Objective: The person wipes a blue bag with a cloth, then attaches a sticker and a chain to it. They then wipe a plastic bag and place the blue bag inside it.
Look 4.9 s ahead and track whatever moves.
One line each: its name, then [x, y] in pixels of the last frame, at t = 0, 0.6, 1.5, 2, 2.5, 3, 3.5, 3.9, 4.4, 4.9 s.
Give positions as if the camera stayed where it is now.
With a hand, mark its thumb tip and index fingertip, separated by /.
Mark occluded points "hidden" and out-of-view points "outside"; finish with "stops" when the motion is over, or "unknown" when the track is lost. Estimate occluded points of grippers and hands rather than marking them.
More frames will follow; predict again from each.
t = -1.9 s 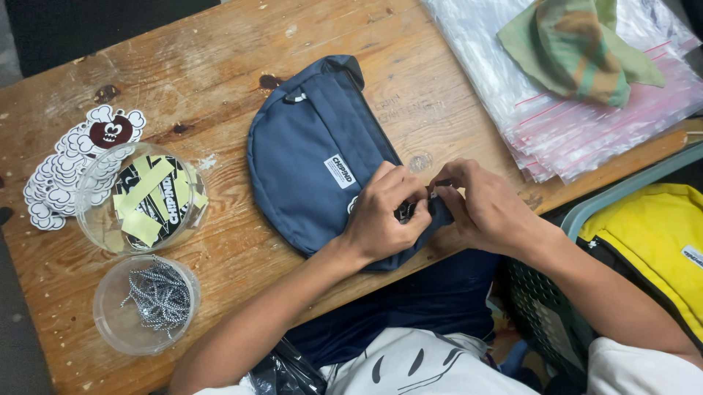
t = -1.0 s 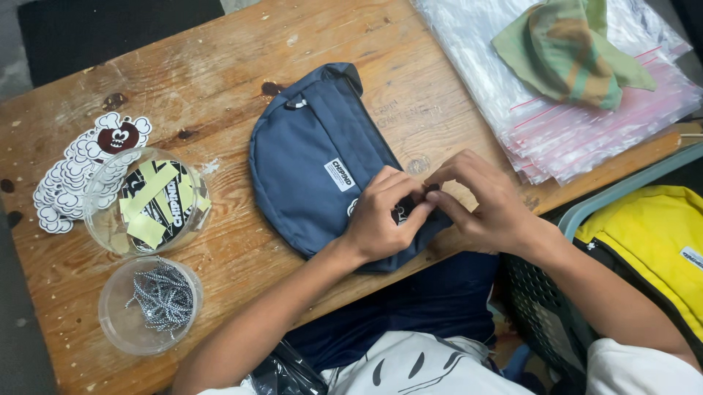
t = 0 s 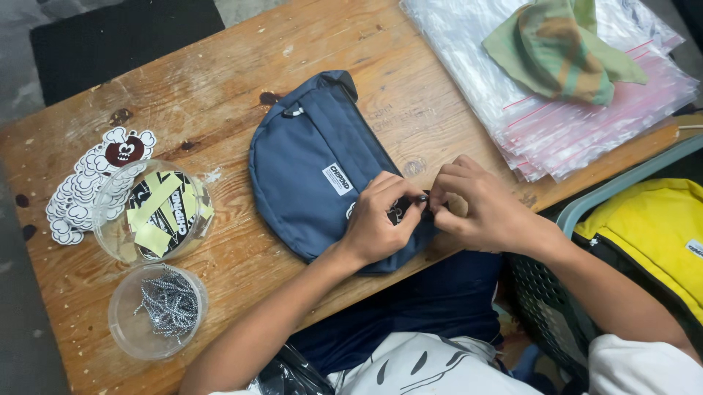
small metal ball chain: [424, 199] [415, 213] hidden hidden hidden [421, 200] [425, 200] hidden hidden hidden
left hand: [420, 201]/[421, 201] [398, 213]/[406, 172] [391, 197]/[406, 169] [387, 194]/[403, 166] [402, 210]/[408, 195] [411, 198]/[410, 202] [420, 201]/[417, 201] [421, 199]/[416, 201] [418, 201]/[415, 202] [415, 198]/[412, 198]
right hand: [431, 211]/[438, 210] [429, 209]/[429, 207] [405, 205]/[398, 201] [417, 215]/[394, 213] [420, 193]/[418, 194] [425, 191]/[420, 179] [423, 186]/[424, 176] [415, 191]/[417, 184] [418, 191]/[418, 182] [428, 202]/[425, 195]

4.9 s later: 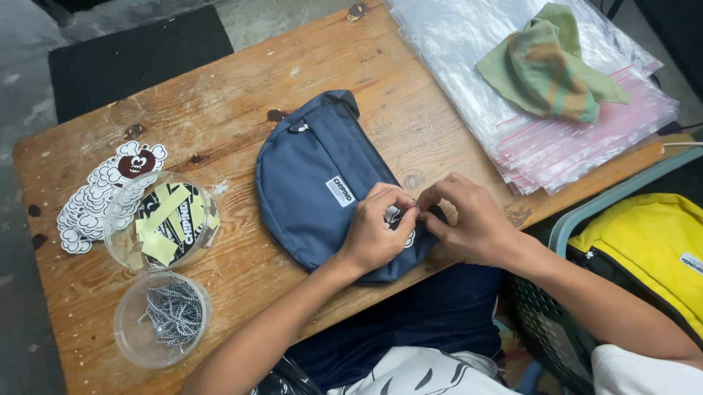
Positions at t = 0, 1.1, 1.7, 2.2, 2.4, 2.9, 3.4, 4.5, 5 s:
left hand: [414, 209]/[411, 210] [415, 210]/[414, 210] [412, 212]/[413, 213] [412, 215]/[408, 217] [413, 215]/[410, 216] [409, 205]/[421, 208] [412, 211]/[413, 214] [404, 206]/[397, 216] [410, 209]/[411, 213]
right hand: [427, 214]/[424, 207] [421, 207]/[419, 210] [419, 207]/[415, 210] [412, 215]/[423, 214] [416, 212]/[420, 216] [406, 223]/[424, 218] [410, 220]/[428, 217] [421, 211]/[425, 215] [419, 211]/[422, 217]

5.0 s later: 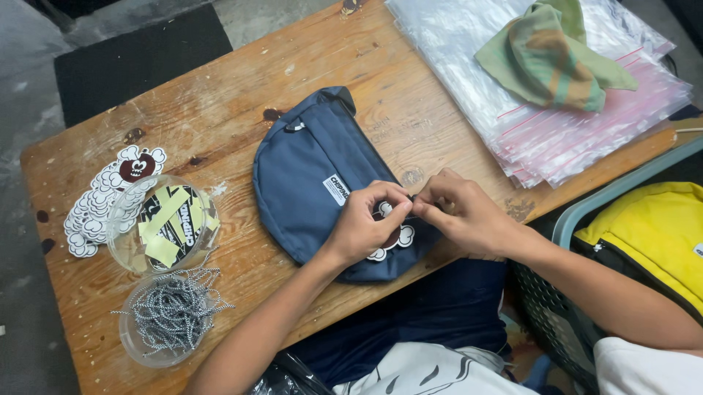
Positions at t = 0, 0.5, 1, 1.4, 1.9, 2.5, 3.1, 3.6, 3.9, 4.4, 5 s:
blue zippered bag: [324, 184] [324, 184] [324, 184] [324, 184] [324, 184] [324, 184] [324, 184] [324, 184] [324, 184] [342, 190] [682, 246]
skull and crossbones sticker tag: [388, 232] [387, 231] [388, 231] [388, 233] [397, 231] [394, 228] [394, 229] [383, 236] [376, 241] [333, 257] [598, 222]
small metal ball chain: [412, 201] [410, 203] hidden hidden hidden hidden hidden hidden [401, 231] [355, 273] [577, 248]
left hand: [407, 206]/[409, 210] [409, 210]/[406, 214] [406, 206]/[404, 212] [407, 206]/[407, 212] [412, 212]/[413, 215] [408, 208]/[405, 213] [406, 213]/[404, 216] [405, 243]/[407, 233] [416, 312]/[415, 268] [333, 309]/[322, 297] [583, 211]/[594, 200]
right hand: [417, 207]/[421, 213] [416, 205]/[417, 214] [410, 210]/[416, 208] [405, 219]/[414, 212] [419, 217]/[422, 212] [414, 211]/[427, 206] [417, 212]/[428, 215] [412, 198]/[416, 190] [347, 158]/[342, 130] [375, 117]/[397, 109] outside

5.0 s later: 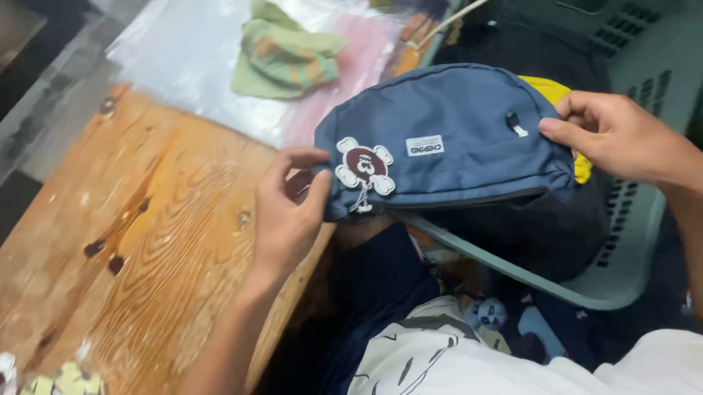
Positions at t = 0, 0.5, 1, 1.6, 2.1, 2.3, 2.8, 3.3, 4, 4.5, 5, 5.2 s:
blue zippered bag: [445, 137] [521, 181] [462, 183] stops
skull and crossbones sticker tag: [365, 166] [455, 198] [443, 205] [443, 205] [443, 205] [443, 205] hidden hidden hidden hidden hidden hidden
green cloth with orange stripes: [283, 55] [283, 55] [262, 58] [296, 20] [267, 48] [231, 150] [175, 258] [260, 330] [83, 222] [155, 209] [202, 231] [185, 185]
clear plastic zip bag: hidden hidden [256, 79] [255, 72] [216, 111] [195, 187] [138, 259] [158, 261] stops
left hand: [326, 175]/[328, 162] [427, 190]/[429, 177] [274, 137]/[275, 131] [272, 121]/[264, 113] [229, 177]/[224, 166] [214, 280]/[209, 264] [126, 322]/[94, 297] [152, 319]/[110, 287] [227, 324]/[106, 314] [227, 330]/[167, 290] [232, 344]/[192, 301] [233, 347]/[198, 306]
right hand: [541, 129]/[548, 142] [581, 190]/[617, 196] [267, 78]/[253, 43] outside outside [188, 129]/[180, 136] [180, 295]/[122, 280] [247, 348]/[232, 348] [63, 235]/[54, 223] [145, 219]/[115, 215] [195, 244]/[151, 231] [169, 199]/[144, 190]

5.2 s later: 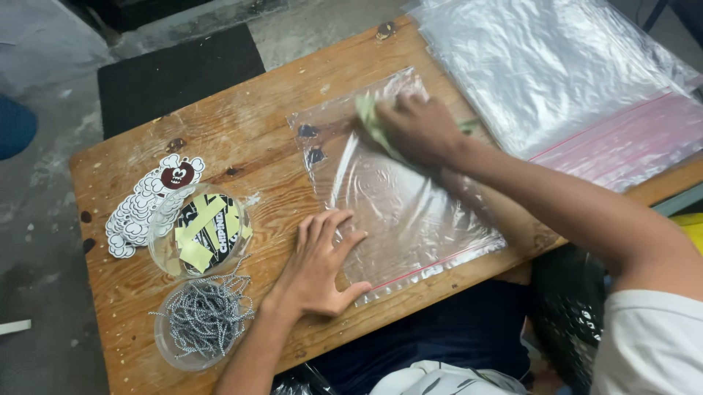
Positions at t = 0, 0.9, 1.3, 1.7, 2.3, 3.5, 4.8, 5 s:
green cloth with orange stripes: [390, 126] [427, 208] [471, 214] [375, 280] [313, 117] [355, 200] [379, 207] [406, 103]
left hand: [367, 289]/[364, 236] [370, 297]/[359, 237] [374, 299]/[360, 238] [329, 231]/[325, 192] [366, 268]/[333, 201] [363, 260]/[330, 201] [356, 265]/[341, 222] [353, 266]/[354, 226]
right hand: [387, 132]/[378, 112] [424, 224]/[411, 191] [459, 207]/[452, 175] [348, 299]/[335, 283] [294, 107]/[307, 103] [335, 212]/[316, 192] [363, 216]/[349, 199] [394, 98]/[412, 94]

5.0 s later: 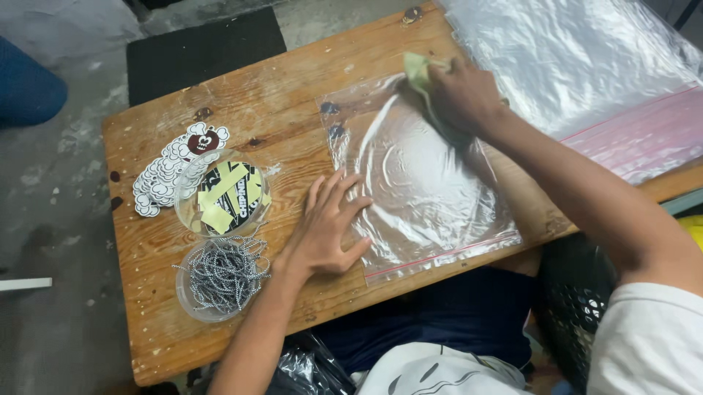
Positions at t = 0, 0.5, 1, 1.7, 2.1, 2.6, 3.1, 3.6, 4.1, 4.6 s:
green cloth with orange stripes: [431, 88] [518, 101] [548, 90] [518, 107] [413, 192] [394, 276] [329, 107] [425, 70] [420, 166] [441, 243]
clear plastic zip bag: [417, 176] [415, 188] [427, 162] [420, 187] [406, 171] stops
left hand: [370, 241]/[373, 203] [379, 214]/[382, 216] [313, 115]/[333, 142] [380, 217]/[369, 179] [353, 190]/[345, 151] [362, 219]/[345, 159] [383, 250]/[335, 165] [382, 252]/[351, 174] [382, 253]/[358, 173] [381, 254]/[369, 188]
right hand: [420, 81]/[437, 79] [524, 79]/[517, 84] [538, 68]/[530, 79] [522, 80]/[512, 99] [408, 182]/[397, 153] [391, 280]/[363, 267] [327, 112]/[316, 90] [419, 62]/[422, 57] [415, 176]/[410, 149] [426, 250]/[416, 222]

